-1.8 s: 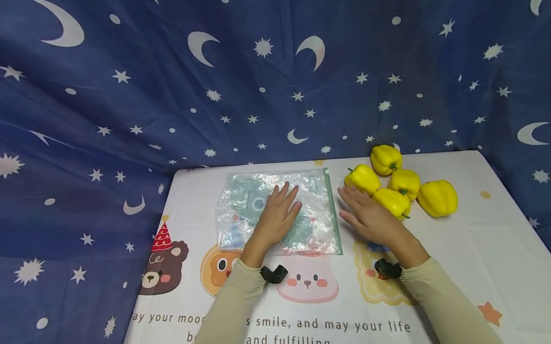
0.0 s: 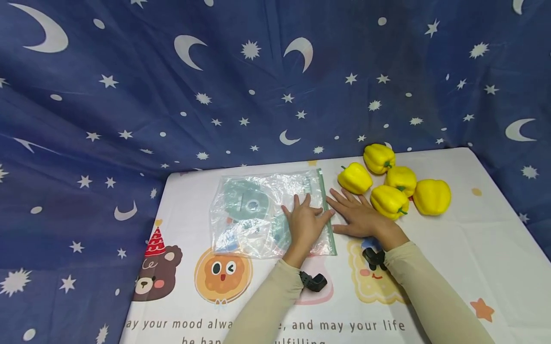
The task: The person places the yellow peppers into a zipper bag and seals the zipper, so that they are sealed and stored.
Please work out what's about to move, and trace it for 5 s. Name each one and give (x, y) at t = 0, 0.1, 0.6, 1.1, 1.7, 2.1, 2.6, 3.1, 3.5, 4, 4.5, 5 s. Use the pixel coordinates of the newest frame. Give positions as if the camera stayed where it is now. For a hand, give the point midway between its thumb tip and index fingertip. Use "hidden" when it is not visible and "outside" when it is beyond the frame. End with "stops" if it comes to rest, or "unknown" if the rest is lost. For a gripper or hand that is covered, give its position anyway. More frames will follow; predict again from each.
left hand: (326, 209) (327, 210) (326, 212) (324, 213) (315, 210) (297, 210) (300, 210) (295, 209) stops

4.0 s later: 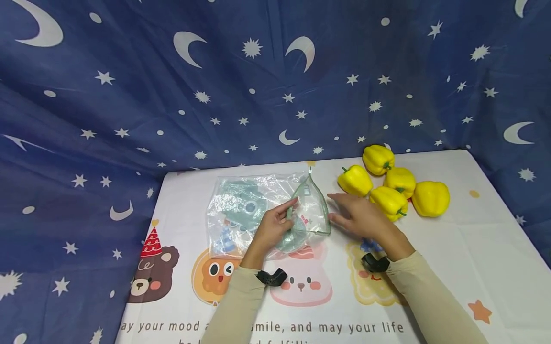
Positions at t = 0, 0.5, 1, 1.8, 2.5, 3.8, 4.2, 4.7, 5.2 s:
yellow bell pepper: (355, 181) (353, 181) (351, 180) (343, 181) (329, 191) (317, 201) (312, 202) stops
right hand: (329, 205) (355, 174) (352, 174) (348, 171) (333, 183) (323, 193) (323, 196) (323, 195) (324, 201)

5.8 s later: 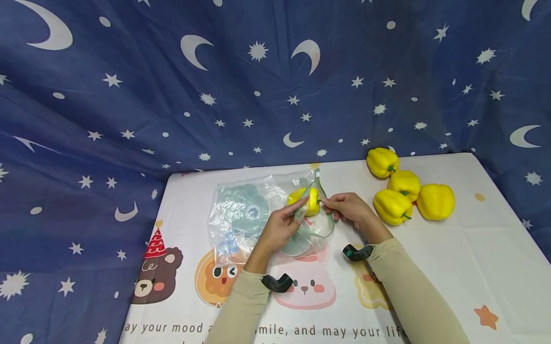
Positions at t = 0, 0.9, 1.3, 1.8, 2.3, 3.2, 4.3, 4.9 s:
yellow bell pepper: (393, 206) (393, 206) (393, 206) (389, 208) (390, 208) (390, 207) (360, 207) (338, 215)
right hand: (322, 203) (330, 199) (357, 193) (395, 198) (397, 203) (395, 203) (367, 200) (346, 208)

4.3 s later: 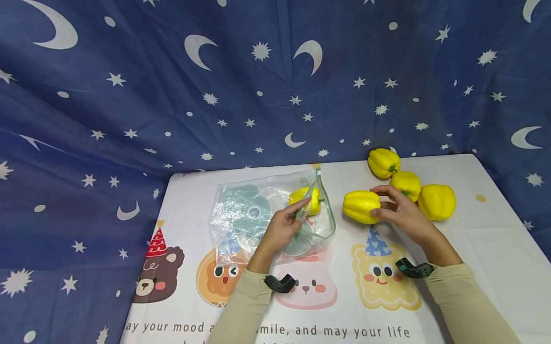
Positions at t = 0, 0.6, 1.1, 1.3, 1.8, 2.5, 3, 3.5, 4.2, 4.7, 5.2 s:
yellow bell pepper: (362, 206) (340, 214) (328, 221) (324, 223) (324, 223) (318, 225) stops
left hand: (304, 211) (304, 211) (306, 210) (305, 209) (306, 207) (312, 207) stops
right hand: (368, 200) (347, 208) (336, 216) (333, 217) (340, 216) (330, 223) (328, 223) (328, 224) (352, 209) (392, 176) (403, 180)

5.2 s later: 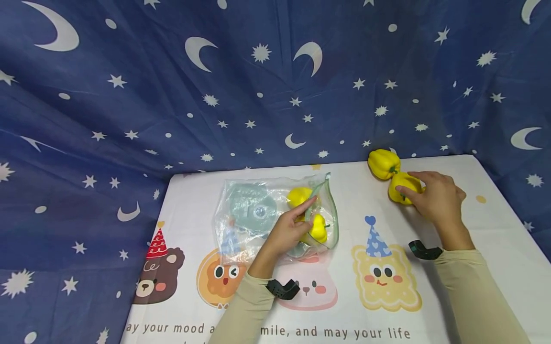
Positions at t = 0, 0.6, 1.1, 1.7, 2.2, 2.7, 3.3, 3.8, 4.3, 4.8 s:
yellow bell pepper: (403, 188) (404, 189) (397, 188) (364, 201) (339, 212) (334, 209) (330, 207) (329, 205) (326, 205) (317, 202)
right hand: (403, 181) (405, 184) (397, 188) (371, 194) (346, 202) (341, 198) (338, 198) (345, 201) (341, 202) (333, 201)

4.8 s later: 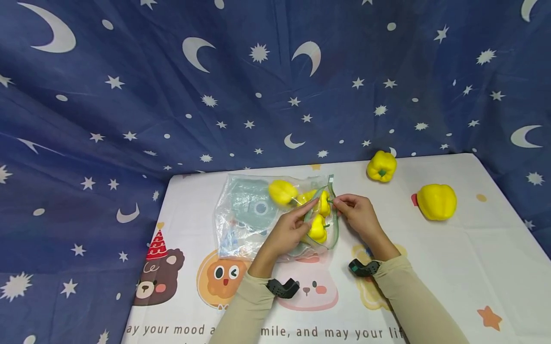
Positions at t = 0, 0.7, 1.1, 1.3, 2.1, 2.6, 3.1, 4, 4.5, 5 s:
yellow bell pepper: (381, 166) (381, 166) (381, 166) (381, 165) (376, 166) (368, 174) (355, 202) (347, 222) (343, 223) (332, 219)
right hand: (332, 201) (345, 194) (373, 179) (380, 175) (380, 176) (380, 182) (371, 202) (363, 220) (358, 222) (349, 221)

